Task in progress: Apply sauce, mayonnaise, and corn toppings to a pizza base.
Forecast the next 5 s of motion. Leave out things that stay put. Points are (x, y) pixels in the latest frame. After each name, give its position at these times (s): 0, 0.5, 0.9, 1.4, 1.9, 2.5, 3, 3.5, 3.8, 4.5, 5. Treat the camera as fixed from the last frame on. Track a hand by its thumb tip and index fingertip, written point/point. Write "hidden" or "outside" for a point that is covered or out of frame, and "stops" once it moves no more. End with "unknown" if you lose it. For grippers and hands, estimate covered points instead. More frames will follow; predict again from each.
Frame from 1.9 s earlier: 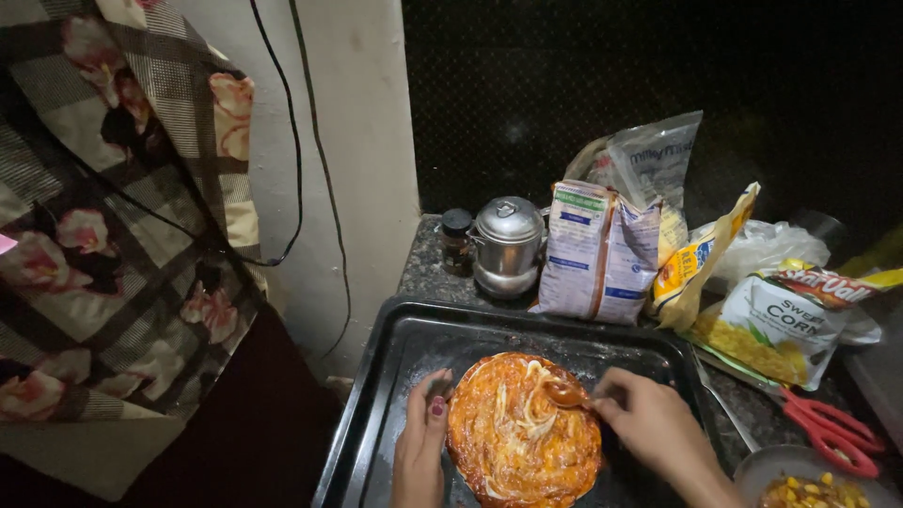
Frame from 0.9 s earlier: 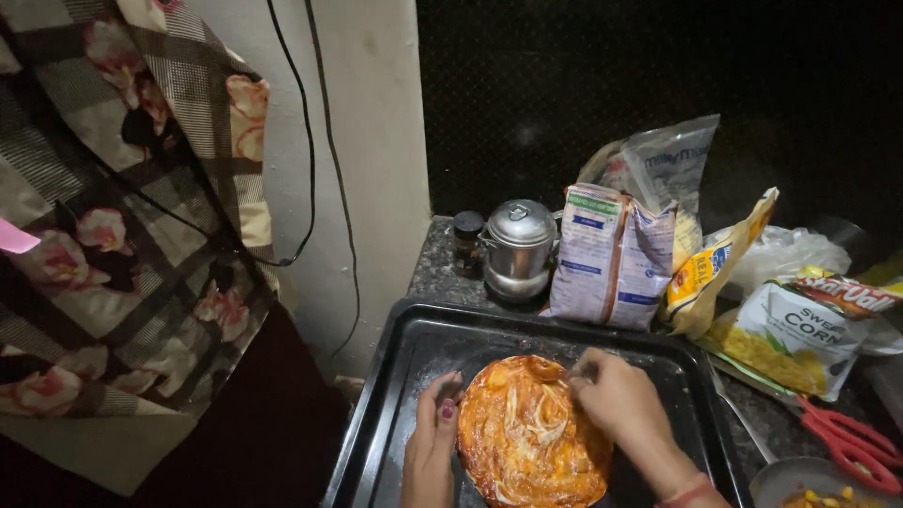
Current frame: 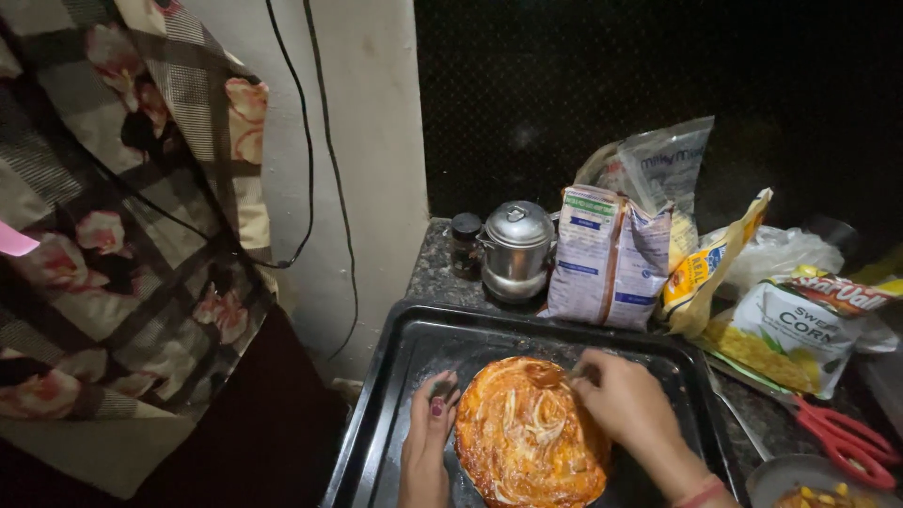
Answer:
small metal spoon: (563, 377) (570, 376) (619, 458) (568, 428) (564, 470) (570, 468) (562, 474) (508, 404) (504, 429) (556, 373) (541, 412)
right hand: (576, 381)/(580, 374) (586, 378)/(590, 370) (640, 453)/(645, 451) (586, 434)/(588, 428) (587, 460)/(585, 443) (584, 466)/(581, 447) (577, 458)/(569, 444) (520, 409)/(514, 398) (519, 423)/(516, 416) (564, 374)/(566, 366) (555, 410)/(547, 395)

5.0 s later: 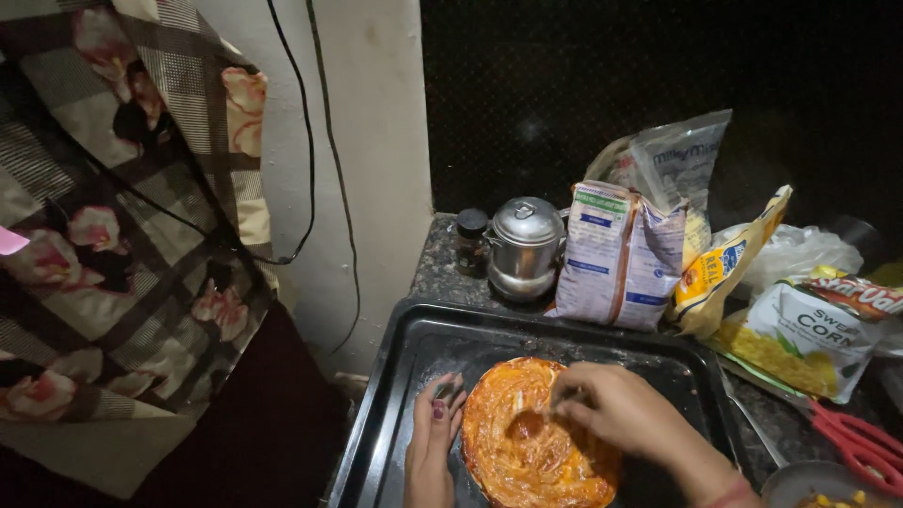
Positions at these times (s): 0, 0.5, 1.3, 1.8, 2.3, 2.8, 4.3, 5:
small metal spoon: (547, 415) (533, 419) (522, 396) (556, 378) (617, 405) (646, 455) (529, 493) (637, 488)
right hand: (563, 413)/(554, 397) (552, 416)/(538, 407) (535, 390)/(536, 384) (569, 382)/(571, 373) (640, 411)/(643, 405) (661, 465)/(667, 462) (553, 500)/(549, 477) (648, 496)/(644, 477)

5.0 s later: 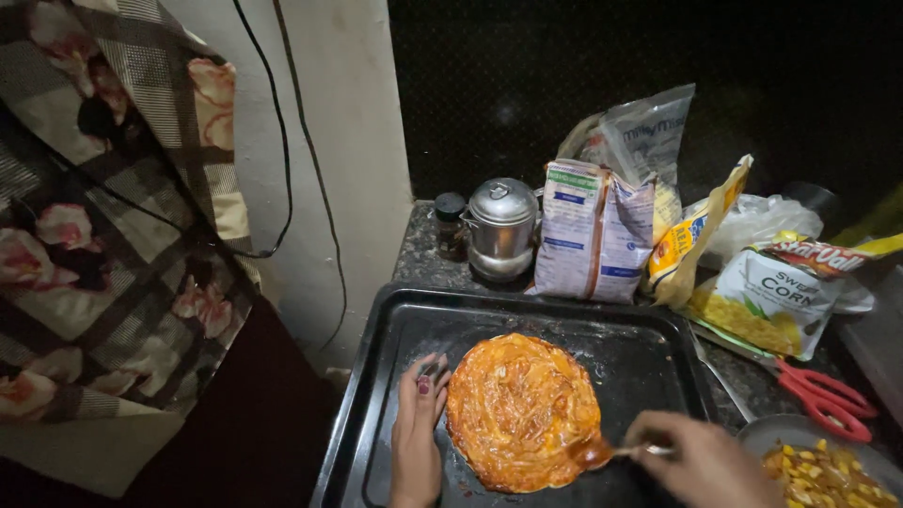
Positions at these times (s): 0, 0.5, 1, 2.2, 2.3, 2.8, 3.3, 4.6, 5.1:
small metal spoon: (615, 452) (612, 443) (566, 411) (497, 417) (487, 398) (498, 359) (590, 365) (524, 402) (571, 417)
right hand: (626, 458)/(622, 441) (624, 451)/(625, 437) (578, 408)/(580, 396) (512, 411)/(509, 400) (506, 395)/(500, 384) (509, 359)/(509, 350) (608, 368)/(612, 361) (551, 394)/(547, 389) (593, 411)/(591, 399)

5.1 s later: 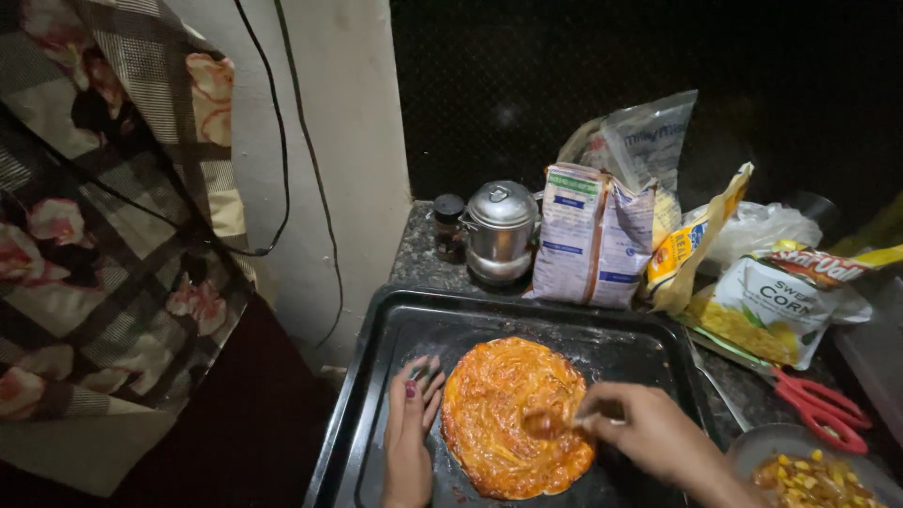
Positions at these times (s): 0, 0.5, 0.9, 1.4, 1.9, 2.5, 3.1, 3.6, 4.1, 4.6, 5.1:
small metal spoon: (569, 423) (587, 471) (600, 461) (615, 405) (566, 354) (512, 336) (569, 365) (585, 362) (562, 367) (554, 360) (510, 341)
left hand: (405, 382)/(422, 359) (404, 383)/(422, 360) (407, 382)/(423, 361) (408, 381)/(424, 362) (407, 381)/(424, 361) (403, 384)/(420, 363) (416, 391)/(430, 366) (570, 384)/(561, 352) (567, 359)/(560, 344) (544, 359)/(550, 342) (521, 329)/(542, 313)
right hand: (591, 418)/(588, 406) (610, 464)/(603, 442) (613, 465)/(607, 444) (623, 410)/(624, 397) (578, 354)/(582, 343) (539, 362)/(533, 341) (618, 402)/(599, 366) (584, 359)/(615, 320) (594, 372)/(601, 349) (554, 383)/(550, 359) (549, 395)/(547, 377)

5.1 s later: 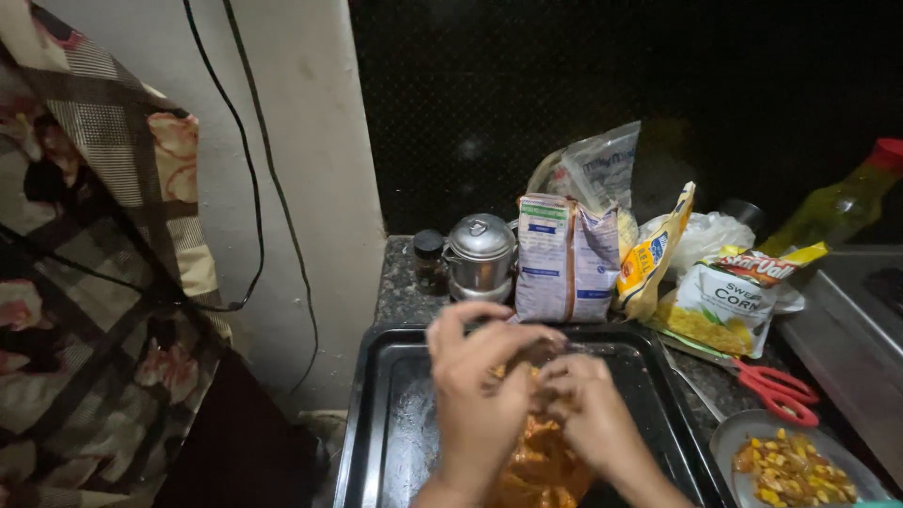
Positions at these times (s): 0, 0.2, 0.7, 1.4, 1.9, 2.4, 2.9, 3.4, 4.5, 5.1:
small metal spoon: (525, 361) (490, 316) (457, 349) (459, 358) (487, 371) (660, 417) outside outside hidden hidden
handful of corn topping mix: (793, 471) (793, 471) (793, 471) (793, 471) (793, 471) (793, 471) (793, 471) (771, 460) (545, 439) (462, 412)
left hand: (528, 349)/(546, 332) (483, 323)/(488, 304) (454, 352)/(458, 334) (460, 359)/(458, 342) (488, 363)/(484, 352) (672, 423)/(652, 419) (704, 418)/(717, 439) (675, 415)/(682, 420) (442, 409)/(473, 397) (411, 390)/(439, 372)
right hand: (545, 406)/(541, 389) (534, 401)/(543, 410) (538, 417)/(539, 406) (566, 419)/(558, 408) (597, 452)/(593, 428) (678, 462)/(668, 429) outside (742, 484)/(770, 418) (529, 401)/(516, 404) (470, 433)/(463, 416)

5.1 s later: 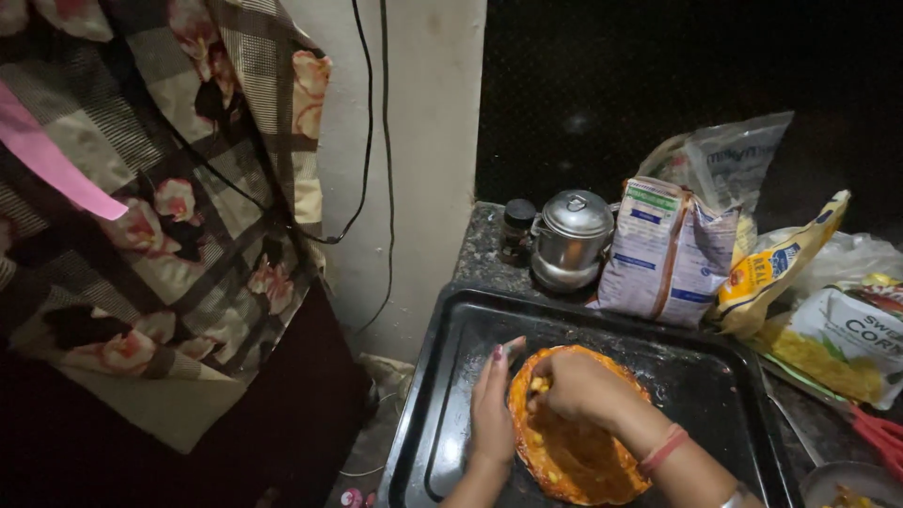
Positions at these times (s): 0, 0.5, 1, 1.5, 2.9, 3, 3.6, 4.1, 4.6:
handful of corn topping mix: (540, 387) (550, 378) (555, 365) (566, 357) (641, 377) (645, 391) (637, 433) (612, 445) (619, 441)
left hand: (493, 353)/(520, 343) (498, 347)/(528, 341) (504, 343)/(536, 343) (511, 343)/(541, 341) (527, 328)/(547, 326) stops
right hand: (540, 411)/(535, 393) (557, 404)/(543, 383) (550, 378)/(538, 367) (572, 362)/(560, 352) (643, 373)/(635, 367) (645, 384)/(631, 378) (638, 429)/(623, 417) (622, 440)/(603, 427) (632, 444)/(615, 426)

